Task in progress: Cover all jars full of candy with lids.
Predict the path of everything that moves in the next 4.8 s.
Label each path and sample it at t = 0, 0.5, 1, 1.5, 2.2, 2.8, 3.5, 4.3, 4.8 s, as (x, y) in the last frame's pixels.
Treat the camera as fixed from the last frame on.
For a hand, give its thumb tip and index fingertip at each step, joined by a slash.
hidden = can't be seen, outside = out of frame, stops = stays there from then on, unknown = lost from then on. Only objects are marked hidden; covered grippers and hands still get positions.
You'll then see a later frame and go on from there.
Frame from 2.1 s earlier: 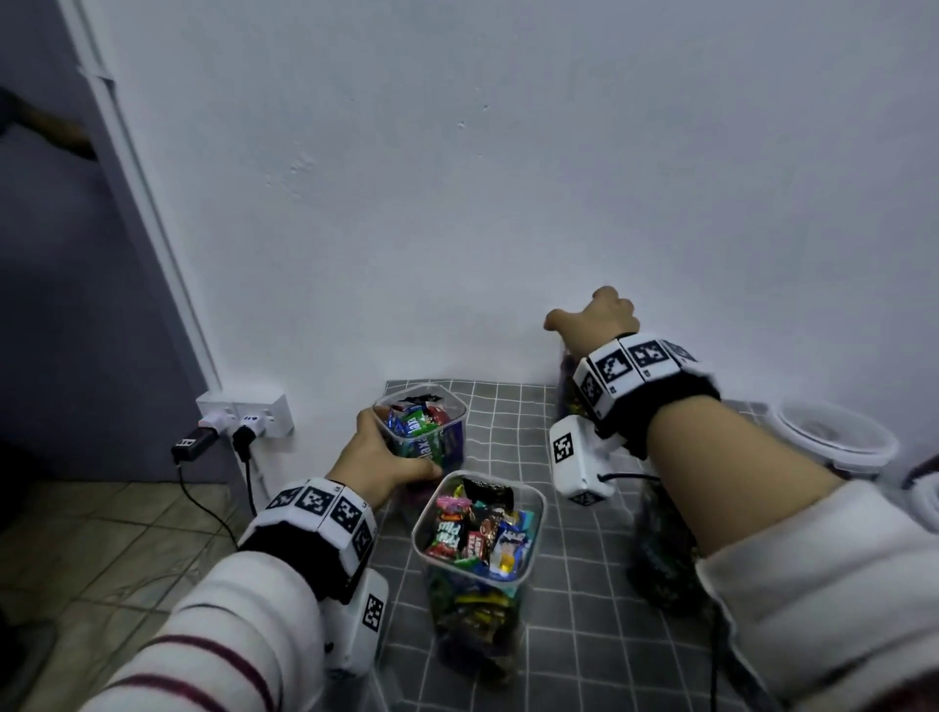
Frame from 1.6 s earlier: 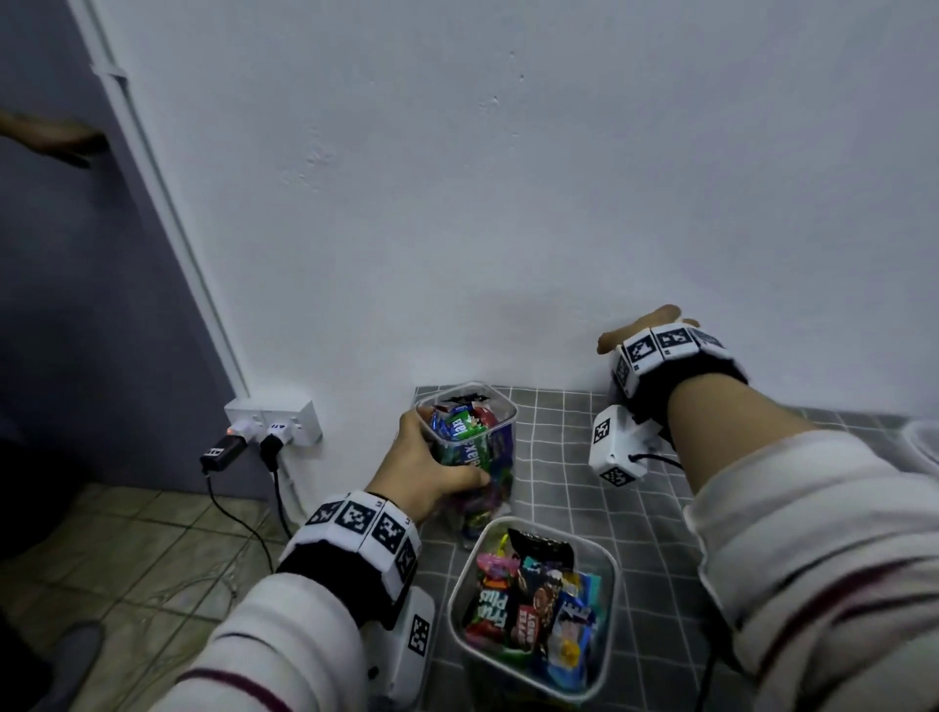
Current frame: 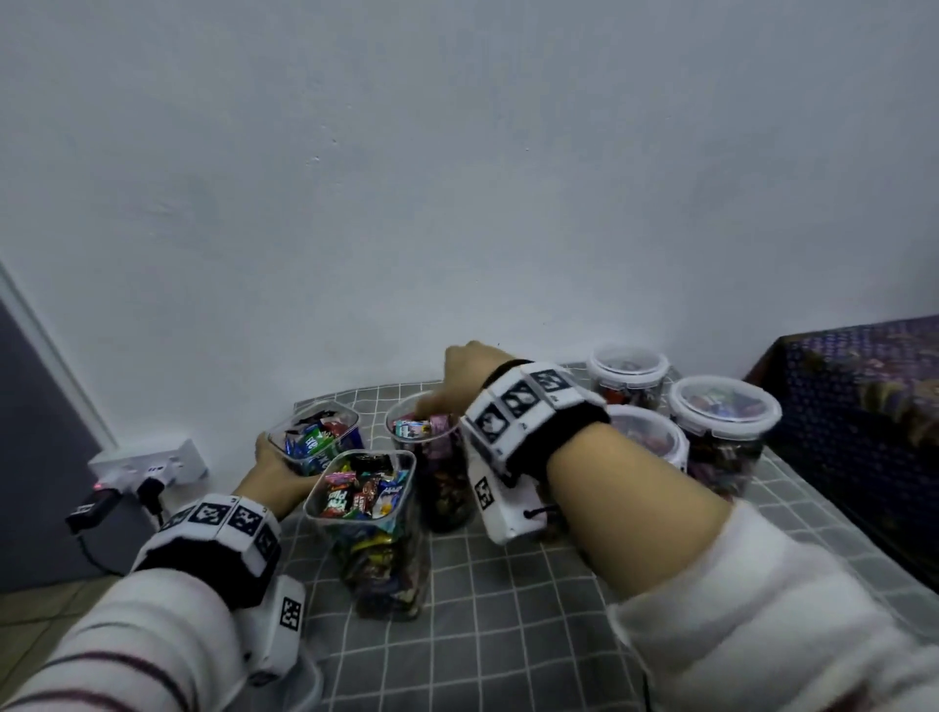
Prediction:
small square candy jar: (318, 452) (341, 502) stops
large square candy jar: (373, 536) (373, 536) (373, 536) (388, 538) (467, 552) (509, 564) (537, 585) (524, 585) (530, 591)
slim round candy jar: (436, 462) (453, 500) stops
large square clear lid: hidden hidden hidden hidden (254, 704) (322, 672) (505, 509) (528, 524) (530, 529)
left hand: (336, 482)/(276, 443) (324, 448)/(246, 426) (320, 429)/(244, 413) (419, 499)/(343, 471) (284, 616)/(224, 544) outside/(312, 608) (531, 585)/(483, 443) (539, 596)/(508, 457) (546, 577)/(514, 453)
right hand: (414, 412)/(454, 398) (587, 486)/(621, 438) (596, 481)/(628, 425) (553, 473)/(575, 393) (474, 594)/(472, 493) (525, 630)/(508, 494) (559, 636)/(532, 512) (553, 626)/(516, 509) (574, 611)/(528, 499)

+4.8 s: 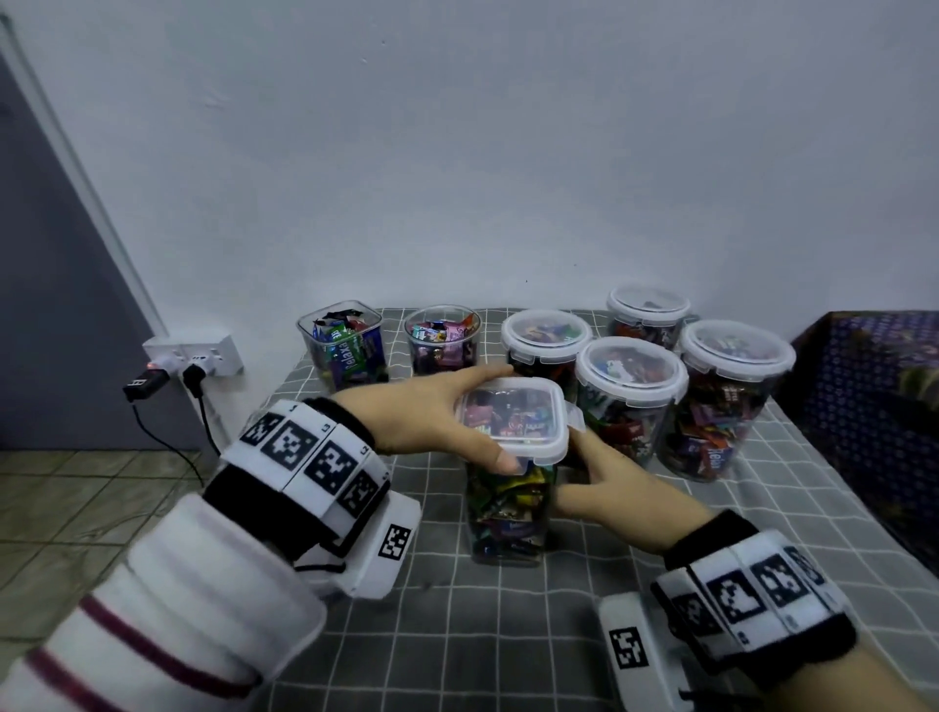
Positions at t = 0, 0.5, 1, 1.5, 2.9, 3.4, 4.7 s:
large square candy jar: (511, 489) (507, 486) (509, 487) (508, 489) (509, 490) (507, 490) (489, 461)
slim round candy jar: (443, 344) (443, 344) (443, 344) (443, 344) (443, 344) (443, 344) (365, 437)
large square clear lid: (512, 417) (506, 413) (509, 417) (510, 418) (511, 418) (509, 417) (492, 397)
left hand: (520, 460)/(514, 361) (488, 391)/(486, 379) (474, 394)/(488, 381) (466, 388)/(493, 388) (457, 407)/(493, 410) (433, 353)/(394, 329) (394, 447)/(382, 387)
right hand: (543, 500)/(520, 404) (518, 379)/(504, 363) (515, 384)/(507, 386) (567, 396)/(520, 403) (564, 421)/(525, 415) (487, 486)/(536, 362) (459, 475)/(478, 372)

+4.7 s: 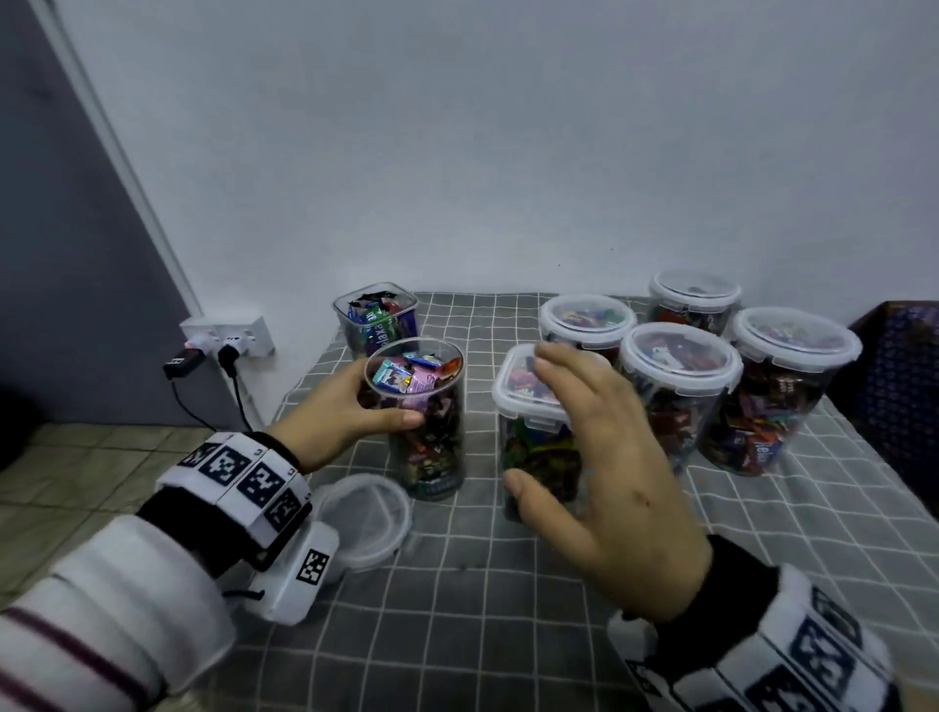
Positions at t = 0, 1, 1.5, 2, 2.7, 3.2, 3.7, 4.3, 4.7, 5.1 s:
large square candy jar: (537, 448) (575, 447) stops
slim round candy jar: (421, 418) (408, 427) (427, 439) (444, 455) (455, 466) (452, 449) (455, 446) (453, 451) (436, 464) (435, 468)
large square clear lid: (543, 382) (584, 389) stops
round clear lid: (364, 517) (332, 470) (335, 455) (338, 461) (338, 461) (338, 461) (350, 454) (375, 371) (435, 385) (441, 393)
small square clear lid: (357, 548) (357, 548) (357, 548) (340, 546) (323, 358) (344, 553) stops
left hand: (435, 430)/(420, 370) (351, 521)/(339, 432) (361, 473)/(330, 433) (347, 602)/(342, 493) (332, 409)/(315, 336) (360, 529)/(351, 469) (375, 486)/(354, 421) (395, 430)/(411, 324) (451, 429)/(465, 336) (458, 445)/(473, 355)
right hand: (508, 461)/(527, 356) (384, 455)/(439, 385) (405, 465)/(454, 398) (425, 479)/(470, 411) (432, 491)/(478, 416) (431, 477)/(475, 405) (433, 479)/(475, 406) (430, 480)/(475, 404) (408, 484)/(457, 404) (409, 485)/(455, 408)

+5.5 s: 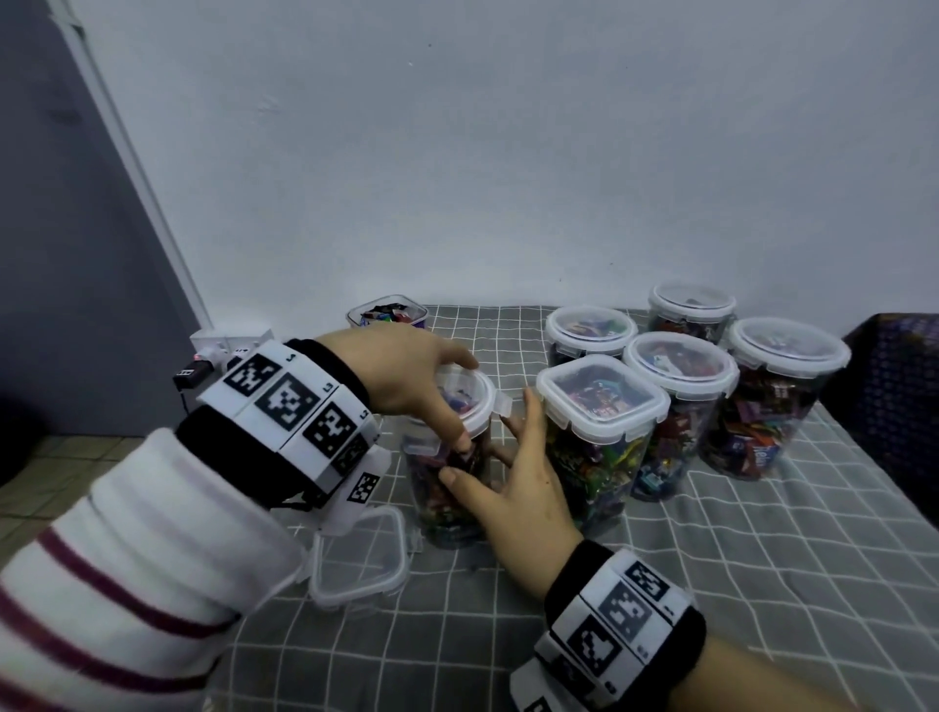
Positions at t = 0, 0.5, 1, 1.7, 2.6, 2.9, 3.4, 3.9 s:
small square candy jar: (389, 317) (389, 317) (389, 317) (389, 317) (389, 317) (389, 317) (394, 358) (388, 364)
slim round candy jar: (448, 470) (446, 463) (450, 463) (453, 462) (450, 456) (443, 439) (469, 375) (476, 360)
round clear lid: (452, 399) (452, 398) (449, 396) (452, 398) (449, 395) (441, 383) (468, 338) (478, 327)
left hand: (469, 448)/(483, 362) (476, 444)/(482, 357) (470, 445)/(456, 362) (458, 461)/(461, 359) (440, 464)/(446, 382) (433, 452)/(440, 373) (400, 347)/(339, 299) (391, 364)/(341, 326)
right hand: (439, 469)/(530, 373) (411, 475)/(499, 377) (417, 475)/(498, 379) (422, 475)/(496, 380) (415, 473)/(483, 395) (415, 456)/(486, 383) (440, 395)/(512, 354) (446, 384)/(524, 346)

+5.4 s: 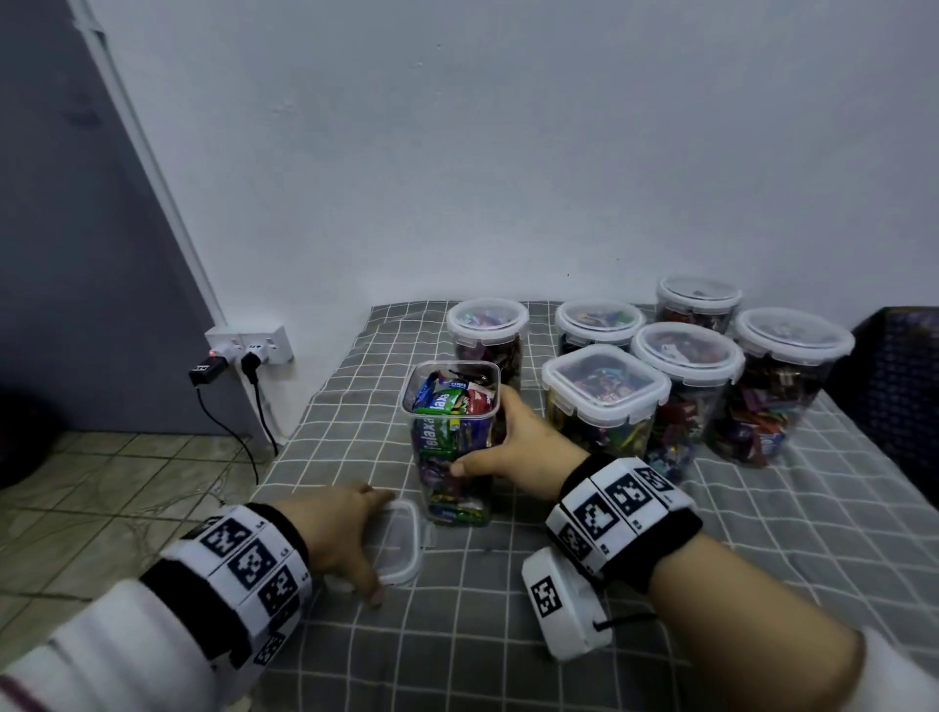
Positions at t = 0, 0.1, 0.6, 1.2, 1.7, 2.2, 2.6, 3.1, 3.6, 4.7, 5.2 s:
small square candy jar: (455, 446) (457, 451) (466, 481) (477, 489) (475, 492) stops
small square clear lid: (384, 543) (376, 537) (422, 394) (475, 406) (471, 412) stops
left hand: (384, 595)/(402, 486) (384, 583)/(390, 478) (438, 462)/(449, 345) (475, 458)/(482, 357) (463, 458)/(494, 368) (456, 469)/(458, 452) (413, 425)/(405, 368) (414, 421)/(431, 403) (439, 349)/(413, 303) (470, 357)/(466, 370) (469, 357)/(465, 374)
right hand: (437, 476)/(459, 395) (441, 484)/(463, 401) (462, 502)/(475, 415) (462, 503)/(478, 397) (460, 504)/(478, 404) (464, 502)/(475, 406) (458, 491)/(522, 383) (441, 477)/(507, 370) (450, 467)/(501, 371) (452, 469)/(485, 376) (453, 446)/(469, 379)

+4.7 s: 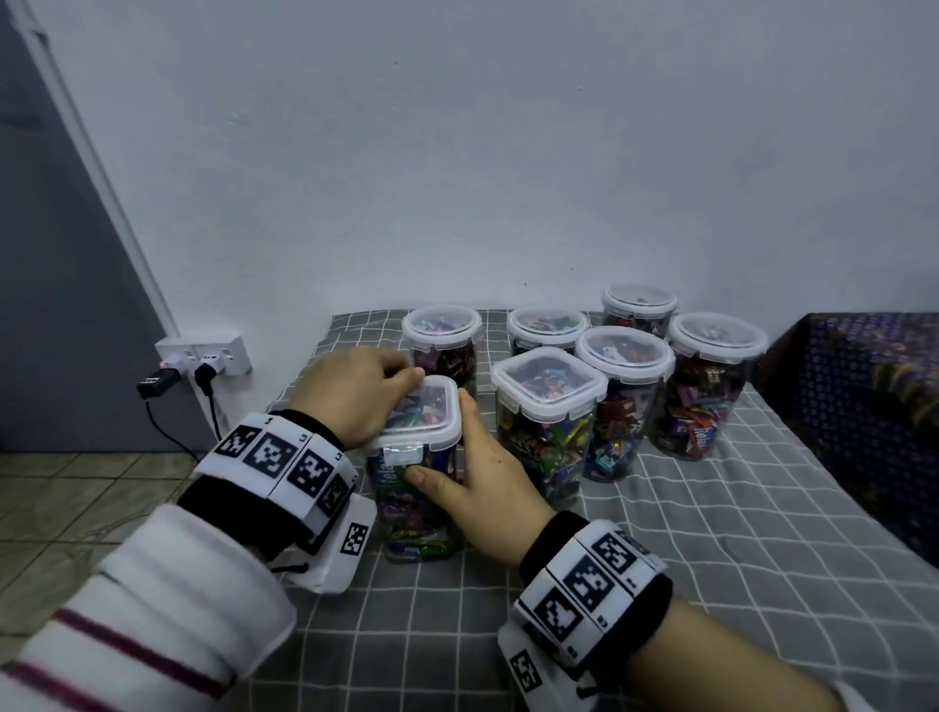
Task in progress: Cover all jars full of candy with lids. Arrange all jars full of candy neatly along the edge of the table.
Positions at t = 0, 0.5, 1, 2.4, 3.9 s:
small square candy jar: (417, 484) (414, 485) (415, 485) (397, 467) (308, 409)
large square candy jar: (546, 433) (546, 433) (546, 433) (546, 433) (484, 436)
large square clear lid: (549, 382) (549, 382) (549, 382) (549, 382) (458, 408)
small square clear lid: (414, 411) (413, 409) (413, 410) (388, 401) (299, 354)
left hand: (421, 360)/(418, 372) (419, 360)/(417, 377) (420, 357)/(417, 375) (372, 459)/(363, 347) (317, 406)/(306, 329)
right hand: (402, 468)/(435, 377) (402, 444)/(419, 380) (400, 446)/(422, 380) (432, 412)/(429, 386) (458, 441)/(436, 357)

